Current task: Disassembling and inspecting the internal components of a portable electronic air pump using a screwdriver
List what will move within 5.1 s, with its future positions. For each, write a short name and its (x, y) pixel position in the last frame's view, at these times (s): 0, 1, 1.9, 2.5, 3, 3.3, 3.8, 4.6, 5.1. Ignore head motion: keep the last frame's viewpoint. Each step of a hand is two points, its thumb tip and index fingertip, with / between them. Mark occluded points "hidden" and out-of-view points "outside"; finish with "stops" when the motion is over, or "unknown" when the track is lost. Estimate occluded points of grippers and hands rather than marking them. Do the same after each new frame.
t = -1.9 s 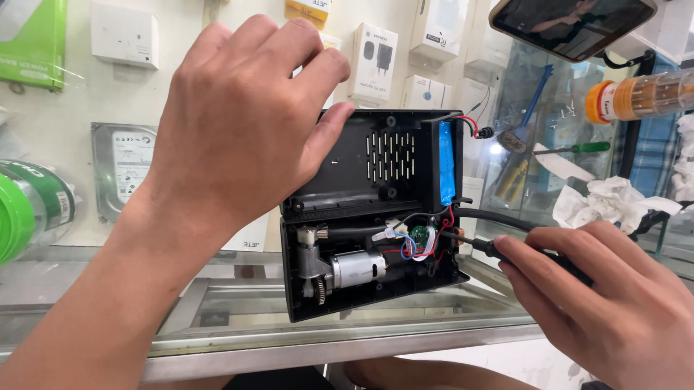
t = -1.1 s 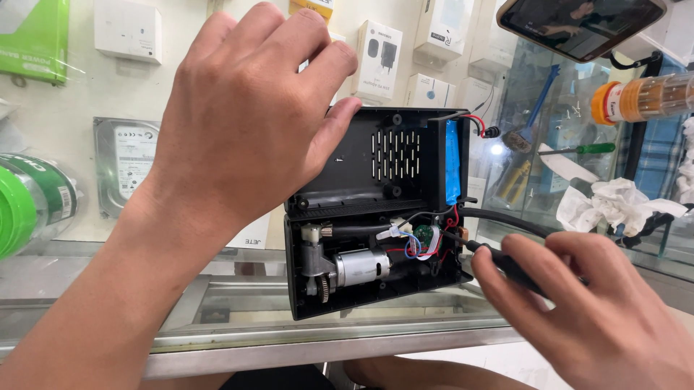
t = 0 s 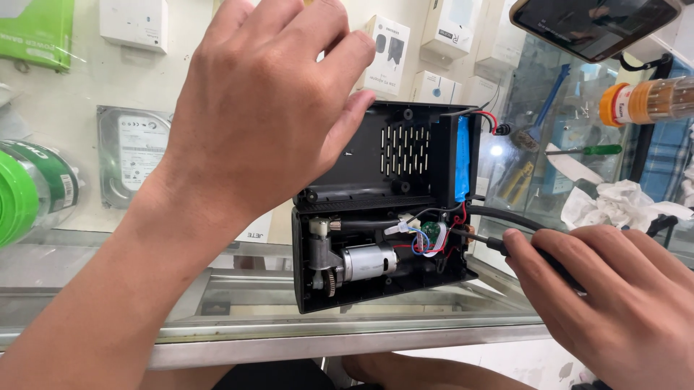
black-handled screwdriver: (518, 253) (518, 268) (496, 249) (495, 250) (495, 250) (495, 250) (490, 252) (490, 250) (493, 246)
left hand: (363, 92)/(344, 62) (334, 121)/(348, 160) (327, 101)/(338, 144) (332, 99)/(339, 137) (332, 99)/(339, 136) (331, 96)/(338, 139) (358, 101)/(339, 134) (341, 96)/(335, 137) (352, 101)/(337, 135)
right hand: (516, 256)/(516, 246) (508, 277)/(512, 250) (484, 250)/(491, 235) (484, 251)/(491, 236) (482, 254)/(489, 237) (485, 253)/(490, 235) (472, 257)/(501, 255) (468, 251)/(524, 274) (467, 247)/(515, 259)

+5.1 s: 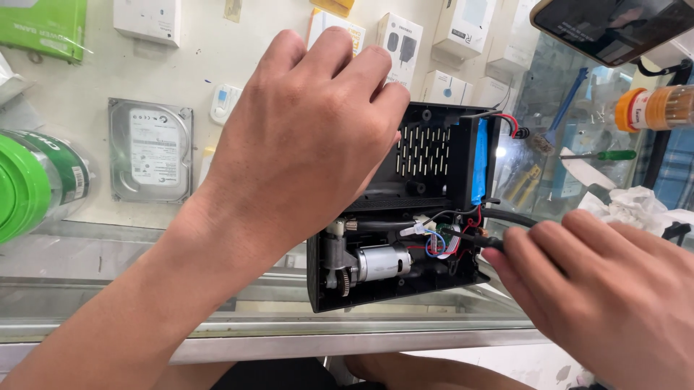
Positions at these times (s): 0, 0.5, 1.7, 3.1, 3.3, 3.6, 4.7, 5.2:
black-handled screwdriver: (510, 248) (511, 249) (507, 255) (510, 256) (518, 256) (541, 264) (586, 280) (570, 285)
opened black portable air pump: (400, 206) (399, 207) (398, 208) (397, 207) (396, 207) (398, 206) (415, 210) (414, 210)
left hand: (372, 97)/(356, 131) (379, 104)/(356, 128) (343, 90)/(350, 137) (349, 90)/(354, 131) (353, 91)/(356, 130) (428, 196)/(426, 171) (358, 132)/(362, 139) (358, 128)/(357, 138)
right hand: (483, 248)/(533, 261) (485, 248)/(538, 270) (495, 249)/(537, 270) (518, 268)/(509, 238) (516, 262)/(519, 243) (544, 273)/(542, 242) (582, 288)/(594, 269) (562, 292)/(573, 273)

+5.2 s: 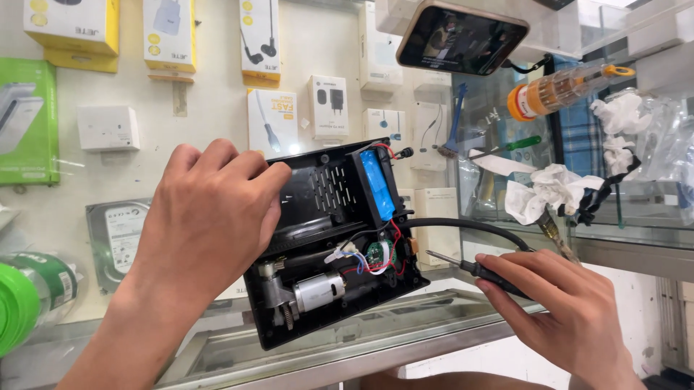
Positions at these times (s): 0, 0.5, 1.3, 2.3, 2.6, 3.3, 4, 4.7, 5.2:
black-handled screwdriver: (484, 272) (444, 280) (419, 279) (411, 279) (414, 280) (416, 281) (422, 281) (424, 279) (415, 276)
opened black portable air pump: (330, 241) (322, 240) (321, 239) (323, 239) (319, 239) (311, 240) (310, 241) stops
left hand: (264, 186)/(263, 196) (274, 178)/(260, 187) (277, 176)/(266, 178) (280, 176)/(267, 175) (278, 176)/(264, 175) (267, 166)/(259, 175) (265, 166)/(254, 178) (256, 165)/(254, 182) (257, 165)/(252, 186)
right hand: (480, 280)/(481, 261) (446, 295)/(441, 274) (431, 306)/(415, 271) (412, 293)/(403, 280) (402, 282)/(438, 290) (411, 299)/(423, 262) (412, 292)/(442, 283) (415, 285)/(452, 292) (412, 275)/(412, 272)

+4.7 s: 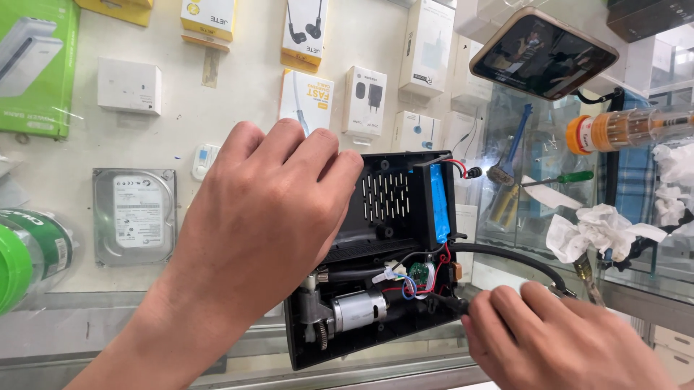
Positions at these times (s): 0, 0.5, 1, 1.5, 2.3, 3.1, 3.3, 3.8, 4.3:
left hand: (326, 164)/(323, 183) (328, 164)/(320, 187) (327, 164)/(322, 185) (342, 181)/(327, 182) (344, 179)/(330, 179) (343, 171)/(327, 182) (343, 169)/(326, 181) (342, 172)/(329, 180) (344, 176)/(326, 183)
right hand: (465, 317)/(506, 331) (472, 309)/(473, 306) (465, 323)/(468, 315) (469, 317)/(491, 316) (465, 333)/(469, 328) (476, 363)/(456, 297) (467, 329)/(487, 295) (468, 330)/(492, 294) (463, 333)/(485, 298)

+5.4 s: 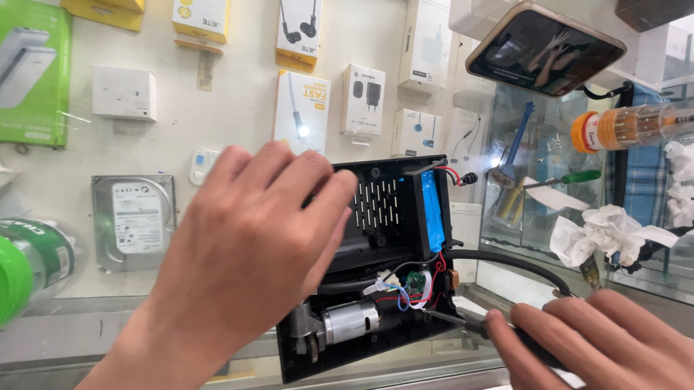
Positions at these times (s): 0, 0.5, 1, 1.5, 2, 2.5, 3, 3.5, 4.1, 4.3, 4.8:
black-handled screwdriver: (494, 335) (502, 318) (517, 294) (524, 319) (502, 329) (501, 327) (504, 329) (500, 327) (501, 329) (501, 330) (502, 335)
opened black portable air pump: (362, 266) (372, 275) (386, 274) (385, 272) (408, 273) (424, 275) (407, 270) (430, 274) (411, 268) stops
left hand: (341, 200)/(333, 194) (417, 317)/(421, 277) (346, 206)/(341, 225) (338, 184)/(329, 171) (382, 205)/(375, 183) (399, 246)/(401, 131) (361, 178)/(327, 63) (455, 311)/(446, 258) (451, 308)/(445, 309) (451, 308)/(444, 309) (455, 298)/(450, 303)
right hand: (497, 325)/(490, 319) (506, 333)/(502, 306) (523, 317)/(525, 288) (522, 319)/(525, 305) (504, 330)/(507, 318) (504, 329)/(508, 318) (506, 328)/(508, 319) (505, 327)/(508, 318) (506, 329)/(510, 320) (506, 329)/(511, 322) (507, 340)/(509, 324)

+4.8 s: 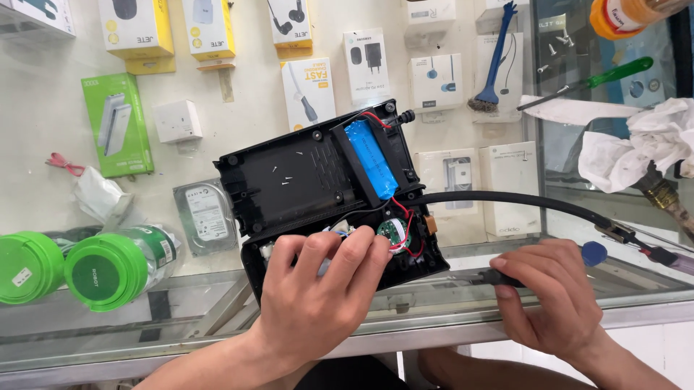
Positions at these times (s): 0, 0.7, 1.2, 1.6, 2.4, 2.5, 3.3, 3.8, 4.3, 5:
black-handled screwdriver: (497, 278) (513, 281) (518, 277) (514, 275) (524, 275) (523, 273) (523, 272) (524, 268) (538, 257) (538, 251)
opened black portable air pump: (327, 213) (310, 219) (294, 224) (292, 224) (282, 226) (266, 234) (320, 212) (297, 215) (277, 226) (257, 234)
left hand: (376, 237)/(377, 243) (365, 229)/(351, 253) (343, 230)/(342, 243) (325, 222)/(332, 250) (320, 228)/(317, 224) (287, 210)/(285, 194) (315, 289)/(295, 273) (249, 232)/(248, 223) (196, 202)/(194, 201) (218, 241)/(217, 238)
right hand: (505, 283)/(504, 265) (515, 280)/(511, 268) (513, 278)/(524, 265) (507, 277)/(524, 263) (520, 278)/(532, 262) (519, 277)/(530, 260) (520, 271)/(525, 258) (524, 263)/(526, 251) (526, 255)/(534, 243) (526, 248)/(539, 237)

